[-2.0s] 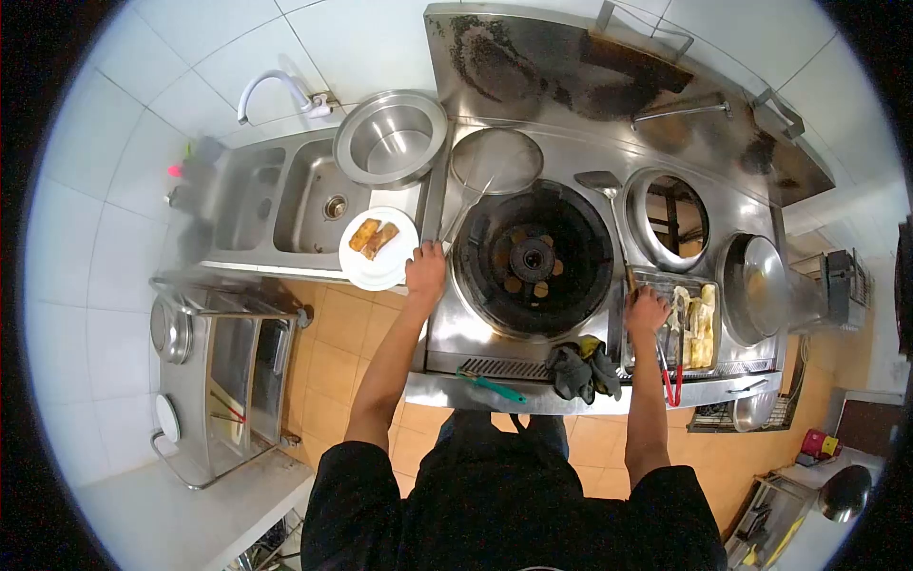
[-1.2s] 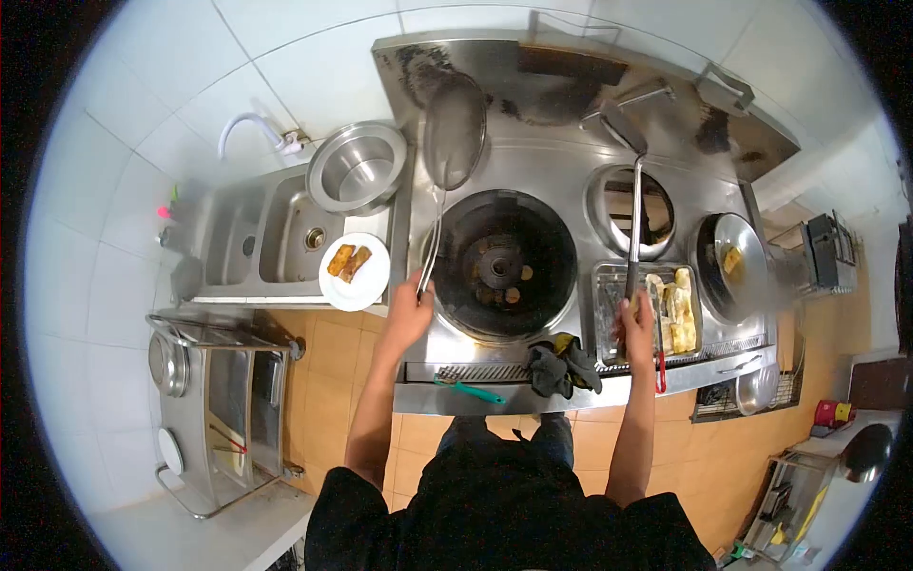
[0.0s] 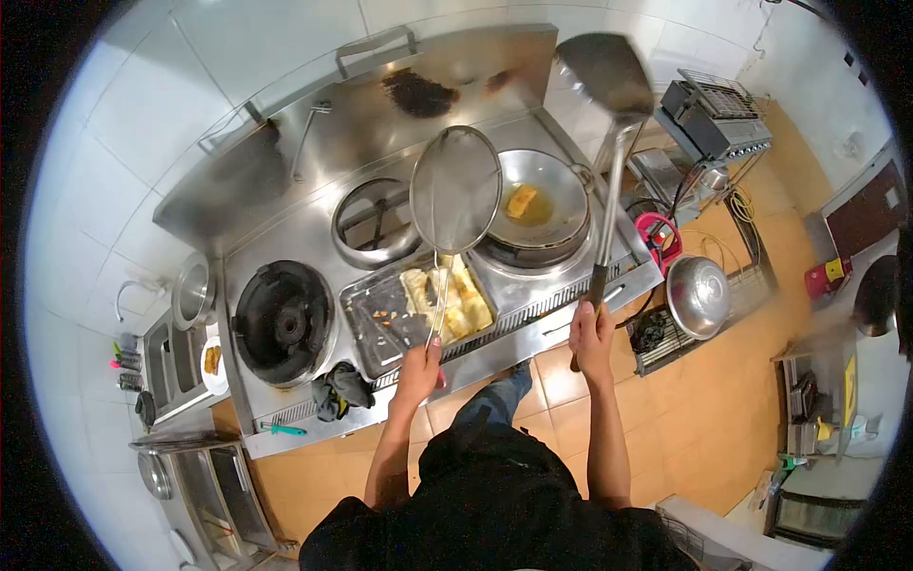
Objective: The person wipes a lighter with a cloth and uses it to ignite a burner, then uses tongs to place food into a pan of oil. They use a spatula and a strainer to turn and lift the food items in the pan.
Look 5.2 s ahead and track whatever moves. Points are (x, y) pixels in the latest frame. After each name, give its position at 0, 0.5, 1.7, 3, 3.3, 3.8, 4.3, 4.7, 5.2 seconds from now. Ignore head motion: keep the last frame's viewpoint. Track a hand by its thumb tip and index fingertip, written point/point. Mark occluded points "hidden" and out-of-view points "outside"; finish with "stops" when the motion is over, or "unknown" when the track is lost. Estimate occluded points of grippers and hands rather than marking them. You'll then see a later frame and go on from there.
wire mesh strainer: (455, 194) (530, 164) (508, 167) (496, 180) (504, 179) (512, 182) (502, 180) (486, 175) (491, 186)
long metal spatula: (615, 174) (632, 145) (586, 190) (586, 192) (598, 183) (586, 194) (584, 176) (564, 180) (590, 170)
left hand: (437, 336)/(437, 357) (501, 287)/(494, 299) (518, 287)/(511, 301) (508, 294)/(501, 306) (507, 290)/(500, 306) (517, 291)/(510, 306) (511, 290)/(506, 306) stops
right hand: (585, 299)/(579, 314) (633, 241)/(631, 258) (622, 250)/(623, 242) (634, 243)/(623, 217) (651, 195)/(638, 184) (630, 168)/(622, 171) (628, 160)/(613, 162) (611, 161)/(596, 162) (633, 156)/(620, 155)

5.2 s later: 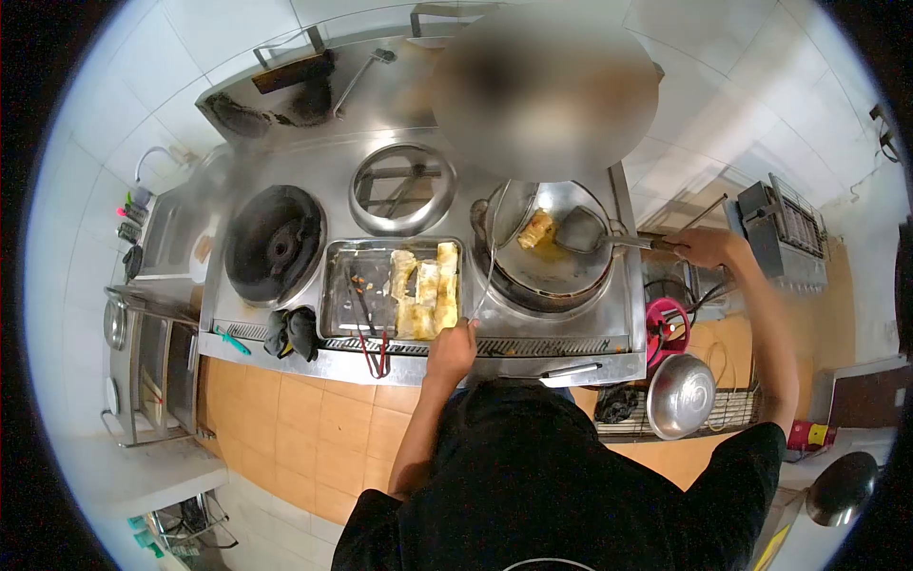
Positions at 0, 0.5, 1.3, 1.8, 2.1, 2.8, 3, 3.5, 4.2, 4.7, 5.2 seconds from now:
wire mesh strainer: (511, 208) (515, 211) (524, 208) (513, 194) (500, 186) (502, 188) (500, 192) (518, 194) (493, 181) (490, 174) (486, 180)
long metal spatula: (622, 240) (595, 256) (590, 251) (591, 235) (582, 230) (587, 221) (594, 220) (618, 258) (580, 246) (575, 267) (603, 264)
golden fried roll: (535, 230) (532, 224) (536, 230) (534, 217) (523, 217) (534, 245) (538, 239) (538, 239) (513, 211) (517, 216) (529, 226)
left hand: (473, 319)/(465, 332) (478, 317)/(468, 329) (481, 312)/(472, 322) (471, 310)/(464, 321) (462, 307)/(456, 319) (464, 311)/(459, 321) (464, 313)/(457, 323) (476, 310)/(469, 323) (465, 305)/(458, 316) (461, 302)/(459, 311) (461, 308)/(458, 318)
right hand: (673, 249)/(662, 239) (648, 266)/(636, 255) (648, 255)/(635, 248) (651, 238)/(639, 230) (643, 227)/(629, 223) (647, 219)/(632, 212) (658, 228)/(643, 216) (677, 266)/(663, 252) (637, 280)/(625, 257) (630, 310)/(619, 281) (671, 297)/(653, 270)

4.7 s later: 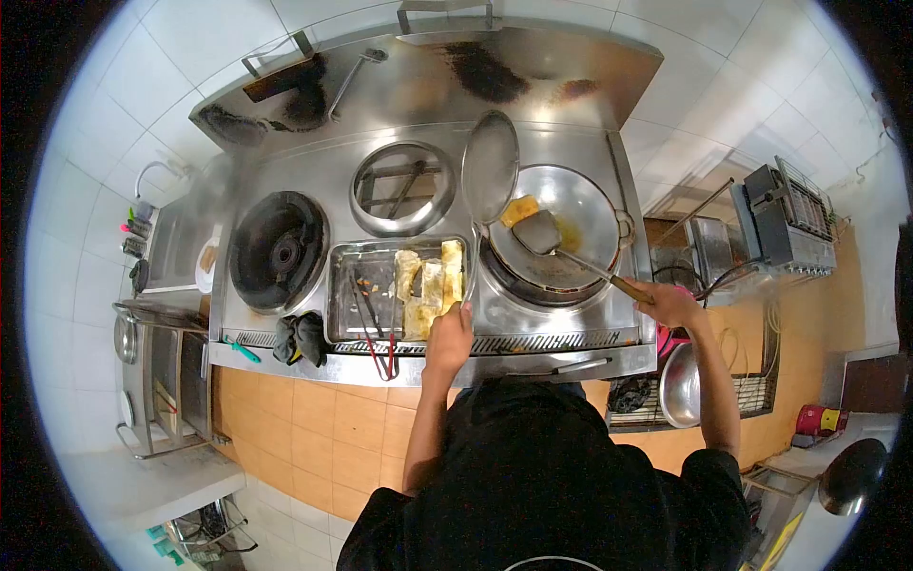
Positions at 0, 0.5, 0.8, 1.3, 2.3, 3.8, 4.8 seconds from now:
long metal spatula: (581, 261) (609, 258) (604, 226) (596, 234) (599, 245) (597, 260) (595, 264)
golden fried roll: (519, 211) (531, 222) (533, 224) (522, 229) (531, 265) stops
right hand: (638, 303)/(626, 274) (680, 290)/(660, 262) (672, 279)/(660, 246) (657, 250)/(638, 229) (648, 220)/(656, 209) (642, 242)/(655, 231) (641, 249)/(653, 234)

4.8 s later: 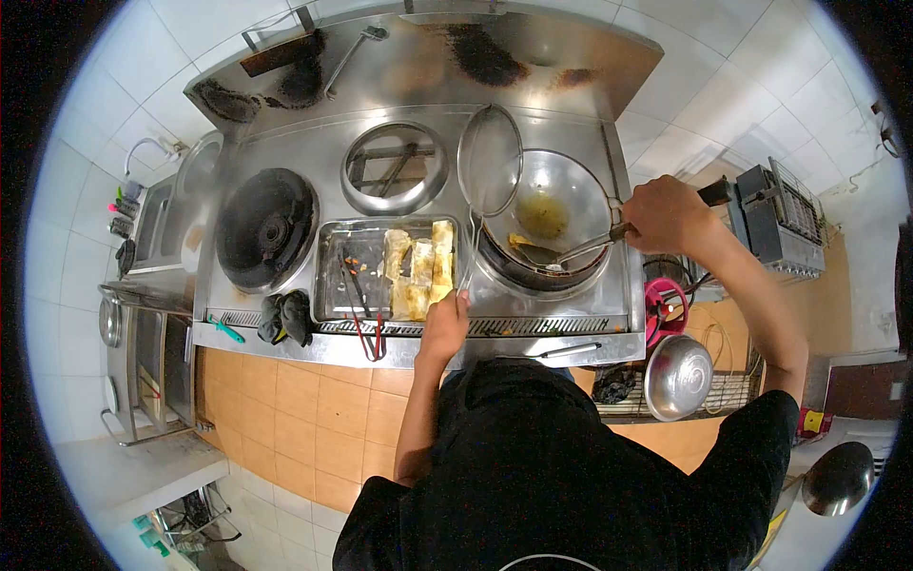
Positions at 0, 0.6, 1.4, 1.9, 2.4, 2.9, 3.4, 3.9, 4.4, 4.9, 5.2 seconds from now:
long metal spatula: (591, 244) (593, 238) (589, 212) (581, 229) (589, 234) (583, 222) (582, 232) (585, 241) (583, 246) (587, 243) (588, 241)
right hand: (637, 231)/(650, 218) (652, 227)/(654, 216) (633, 203)/(643, 197) (635, 220)/(635, 214) (642, 228)/(644, 221) (632, 217)/(635, 213) (639, 226)/(642, 226) (637, 234)/(642, 228) (633, 243)/(645, 238) (649, 241)/(644, 230) (653, 238)/(647, 231)

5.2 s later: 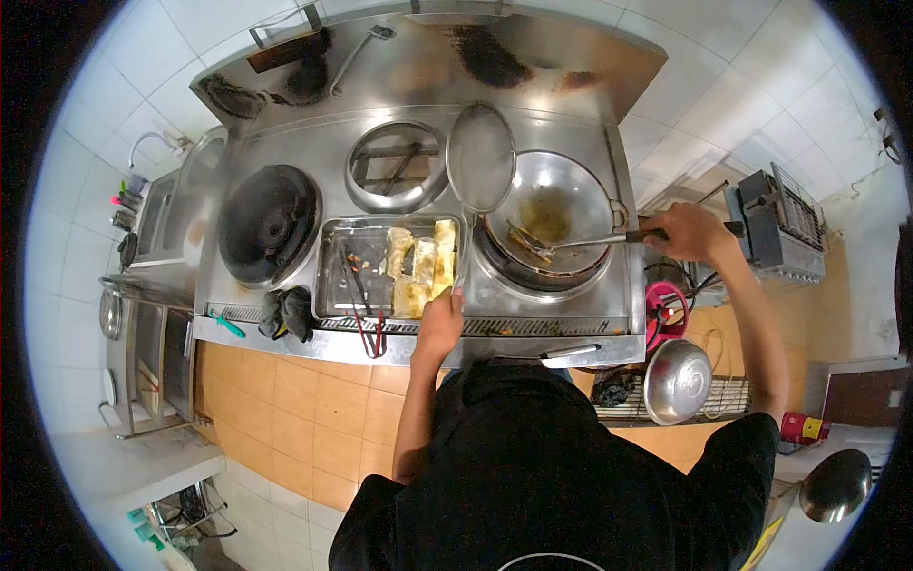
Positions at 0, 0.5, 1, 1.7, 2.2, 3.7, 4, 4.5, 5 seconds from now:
wire mesh strainer: (481, 161) (475, 159) (480, 163) (490, 165) (515, 172) (499, 170) (492, 166) (497, 167) (487, 165)
left hand: (457, 288)/(458, 299) (456, 289)/(457, 299) (458, 291)/(459, 301) (463, 290)/(463, 301) (476, 292)/(474, 301) stops
right hand: (653, 239)/(648, 233) (640, 245)/(644, 237) (638, 265)/(647, 263) (637, 259)/(643, 254) (636, 265)/(648, 256) (649, 257)/(653, 245) (652, 257)/(656, 245) (651, 246)/(659, 240) (660, 236)/(657, 223)

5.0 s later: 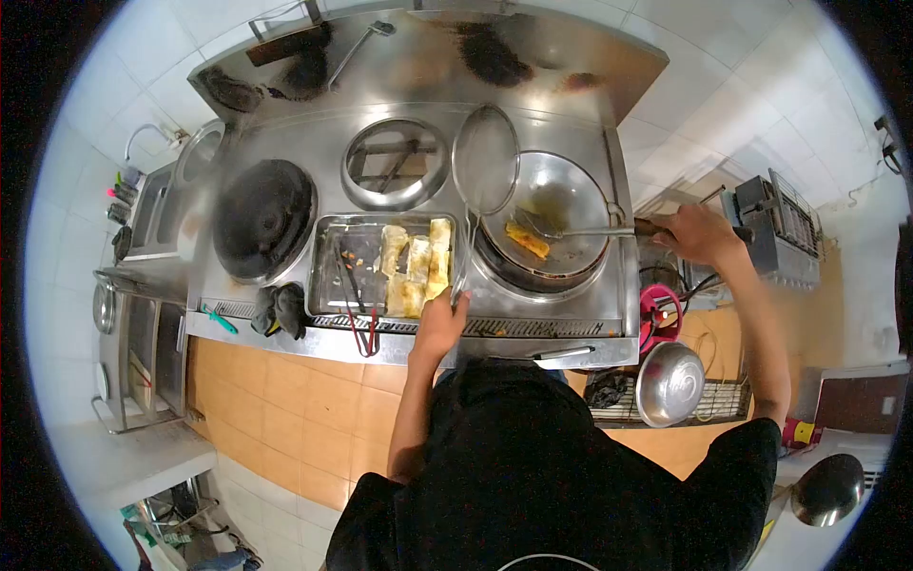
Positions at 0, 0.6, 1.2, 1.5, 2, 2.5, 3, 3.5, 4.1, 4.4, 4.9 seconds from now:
long metal spatula: (592, 231) (586, 242) (584, 251) (580, 256) (579, 255) (585, 239) (577, 246) (575, 248) (577, 245) (592, 244) (591, 261)
right hand: (658, 240)/(655, 227) (650, 244)/(641, 235) (647, 261)/(646, 250) (644, 264)/(647, 256) (644, 258)/(640, 247) (646, 243)/(645, 232) (634, 247)/(638, 240) (634, 249)/(639, 241) (640, 244)/(639, 232) (658, 249)/(661, 235) (646, 258)/(655, 248)

